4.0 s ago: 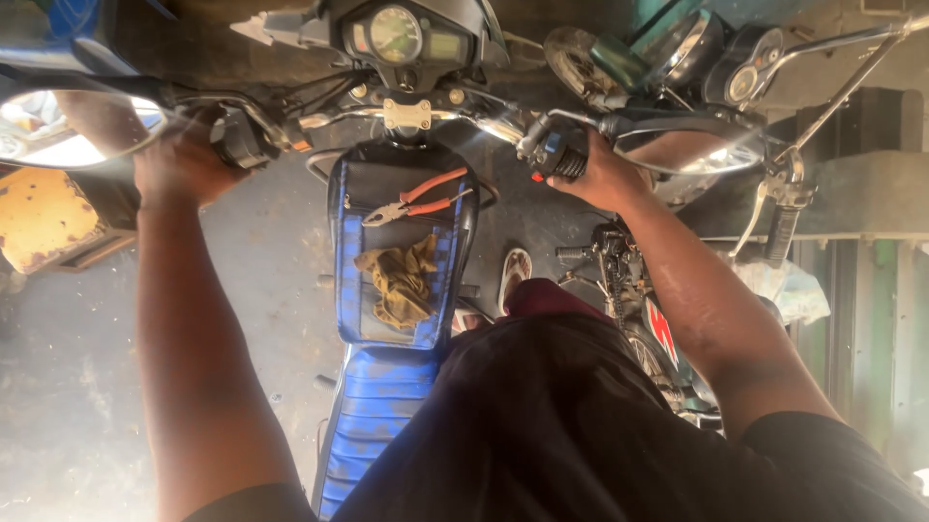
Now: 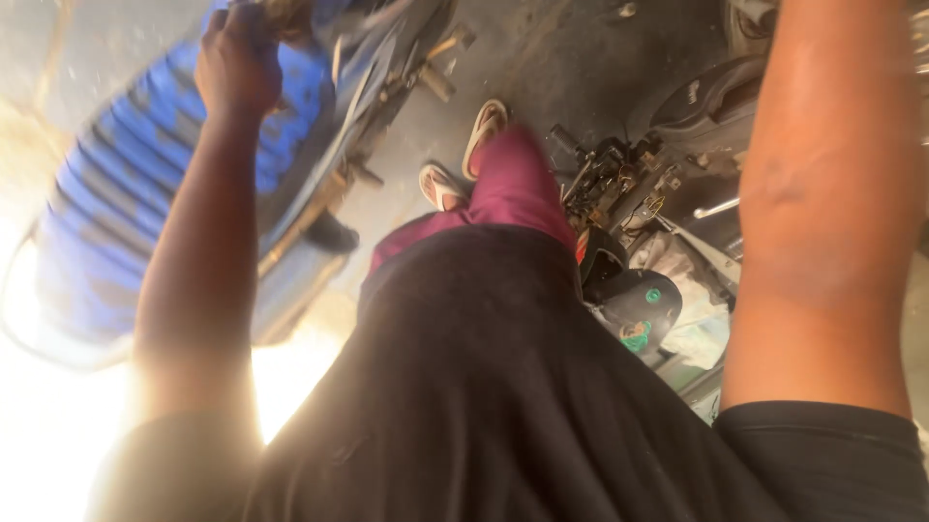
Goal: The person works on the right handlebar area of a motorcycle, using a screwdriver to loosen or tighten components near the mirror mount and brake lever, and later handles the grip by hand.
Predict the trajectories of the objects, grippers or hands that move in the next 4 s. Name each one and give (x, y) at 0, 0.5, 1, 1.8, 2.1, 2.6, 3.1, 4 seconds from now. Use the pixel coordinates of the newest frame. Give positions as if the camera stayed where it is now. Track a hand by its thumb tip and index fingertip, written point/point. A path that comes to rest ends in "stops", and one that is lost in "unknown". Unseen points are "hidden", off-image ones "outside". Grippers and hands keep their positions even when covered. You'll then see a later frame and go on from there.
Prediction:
orange-handled pliers: hidden hidden hidden (300, 128) (377, 142) (287, 153) (317, 175) (317, 175)
dirty brown rag: (283, 17) (156, 214) (230, 280) (369, 468) (395, 487) (186, 447) (150, 496) (85, 185)
left hand: (263, 35)/(260, 16) (133, 237)/(129, 224) (240, 296)/(228, 293) (356, 481)/(345, 486) (353, 509)/(357, 503) (181, 459)/(165, 449) outside/(91, 496) (73, 88)/(121, 88)

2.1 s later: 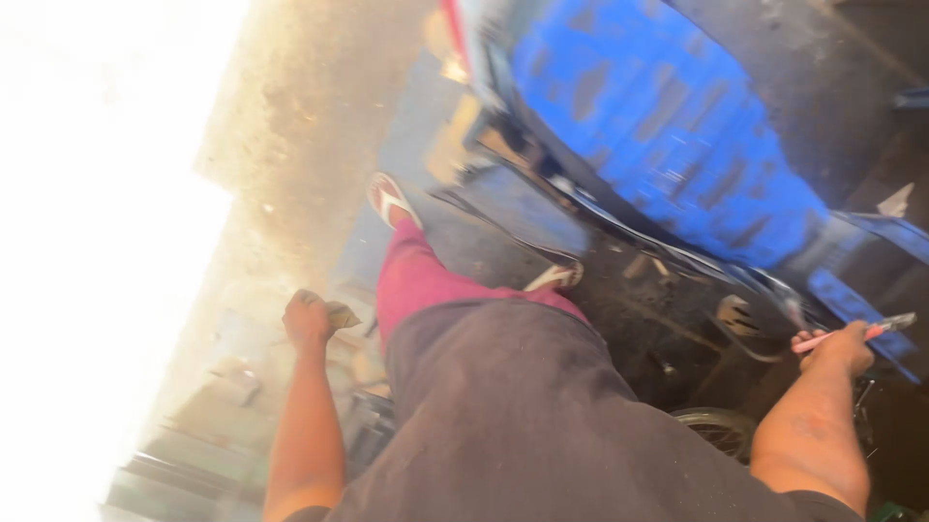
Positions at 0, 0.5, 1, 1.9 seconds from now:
orange-handled pliers: (859, 332) (819, 236) (807, 269) (807, 269)
dirty brown rag: (338, 315) (392, 79) (432, 97) (873, 100)
left hand: (328, 290)/(324, 287) (399, 92)/(397, 60) (428, 59)/(448, 43) outside
right hand: (875, 306)/(830, 321) (804, 233)/(801, 241) (794, 176)/(800, 164) (679, 298)/(685, 334)

